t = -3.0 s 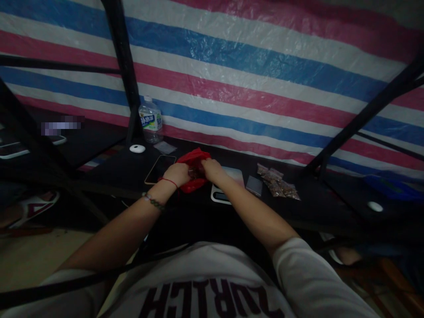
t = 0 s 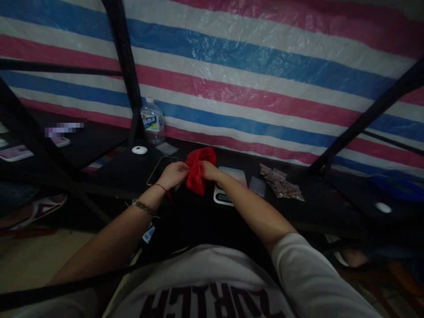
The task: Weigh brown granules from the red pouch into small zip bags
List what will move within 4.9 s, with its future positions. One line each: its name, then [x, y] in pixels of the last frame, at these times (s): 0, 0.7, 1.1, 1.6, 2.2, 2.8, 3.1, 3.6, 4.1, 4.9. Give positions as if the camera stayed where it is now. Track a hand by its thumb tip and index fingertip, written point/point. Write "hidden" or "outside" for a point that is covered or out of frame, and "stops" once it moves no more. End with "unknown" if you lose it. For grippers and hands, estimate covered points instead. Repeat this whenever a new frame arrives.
small clear zip bag: hidden [203, 168] [206, 166] [205, 165] [201, 163] [227, 171] [231, 178] hidden hidden [231, 175]
left hand: [189, 171]/[189, 171] [182, 163]/[185, 161] [193, 186]/[196, 185] [197, 181]/[201, 184] [197, 197]/[199, 199] [192, 166]/[192, 157] [187, 168]/[191, 155] [183, 181]/[188, 185] [182, 179]/[188, 183] [190, 177]/[195, 177]
right hand: [194, 175]/[190, 171] [203, 176]/[199, 168] [209, 172]/[202, 166] [207, 170]/[201, 165] [202, 169]/[198, 159] [227, 174]/[224, 164] [234, 177]/[234, 164] [195, 181]/[188, 177] [198, 174]/[191, 176] [236, 168]/[229, 165]

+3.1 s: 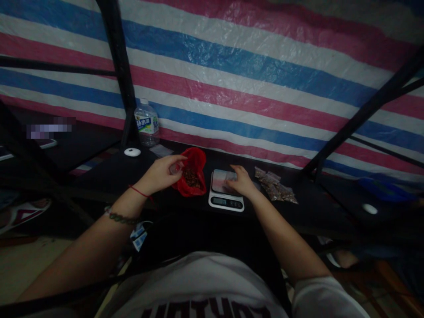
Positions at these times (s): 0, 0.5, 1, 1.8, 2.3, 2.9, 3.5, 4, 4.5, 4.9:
left hand: [181, 171]/[187, 158] [177, 184]/[183, 189] [176, 182]/[183, 186] [185, 180]/[190, 180] [186, 181]/[191, 181] [185, 180]/[190, 180] [209, 174]/[212, 175] [210, 185]/[207, 186] [213, 169]/[213, 170] [224, 164]/[224, 163]
right hand: [229, 180]/[230, 167] [190, 184]/[183, 180] [193, 177]/[186, 179] [231, 171]/[224, 168] [233, 176]/[226, 174] [233, 176]/[227, 173] [236, 168]/[231, 167] [239, 176]/[236, 175] [224, 176]/[223, 177] [222, 183]/[222, 183]

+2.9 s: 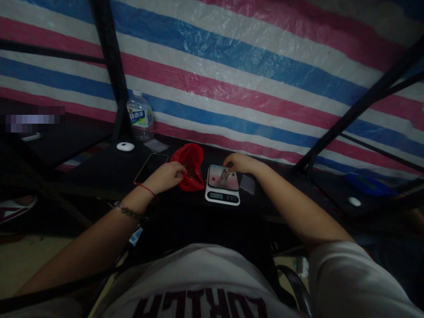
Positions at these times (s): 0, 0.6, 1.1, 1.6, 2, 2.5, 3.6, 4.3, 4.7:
left hand: [181, 175]/[186, 175] [206, 169]/[208, 170] [206, 180]/[204, 181] [209, 165]/[209, 165] [221, 160]/[221, 159] [221, 165]/[224, 163] [183, 195]/[189, 197] [185, 193]/[191, 195] [186, 193]/[192, 194]
right hand: [230, 171]/[223, 169] [232, 163]/[227, 162] [235, 171]/[232, 170] [220, 172]/[220, 172] [218, 178]/[218, 179] unknown

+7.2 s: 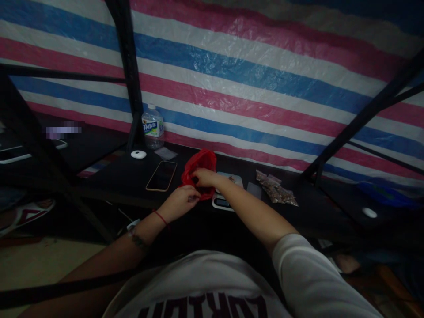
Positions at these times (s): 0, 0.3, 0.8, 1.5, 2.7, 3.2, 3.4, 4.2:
left hand: [197, 199]/[201, 199] [197, 197]/[201, 197] [197, 194]/[200, 195] [198, 196]/[201, 196] [198, 195]/[200, 196] [198, 195]/[201, 195] [197, 195]/[200, 195] [197, 194]/[201, 190]
right hand: [196, 187]/[191, 182] [196, 183]/[192, 182] [199, 177]/[195, 177] [235, 176]/[231, 176] [236, 172]/[231, 170] [240, 174]/[237, 172] [236, 173]/[233, 173] [232, 173]/[229, 168]

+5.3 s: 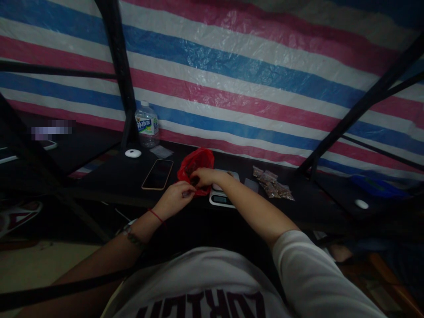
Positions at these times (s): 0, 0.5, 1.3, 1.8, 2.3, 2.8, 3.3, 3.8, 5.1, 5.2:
right hand: [196, 187]/[191, 183] [195, 182]/[192, 180] [216, 168]/[211, 166] [231, 174]/[226, 169] [231, 174]/[230, 173] [231, 171]/[231, 169] [234, 166]/[232, 165] [205, 169]/[203, 168] unknown

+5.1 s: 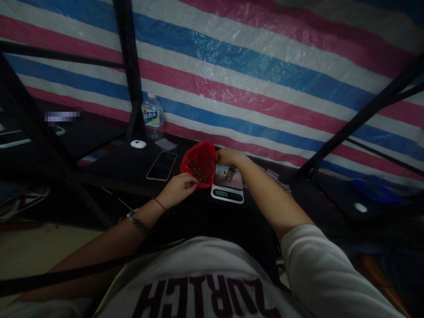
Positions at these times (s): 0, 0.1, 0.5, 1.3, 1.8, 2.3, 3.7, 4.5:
small clear zip bag: [230, 174] [230, 174] [230, 174] [228, 169] [205, 170] [216, 165] [228, 175] [228, 175]

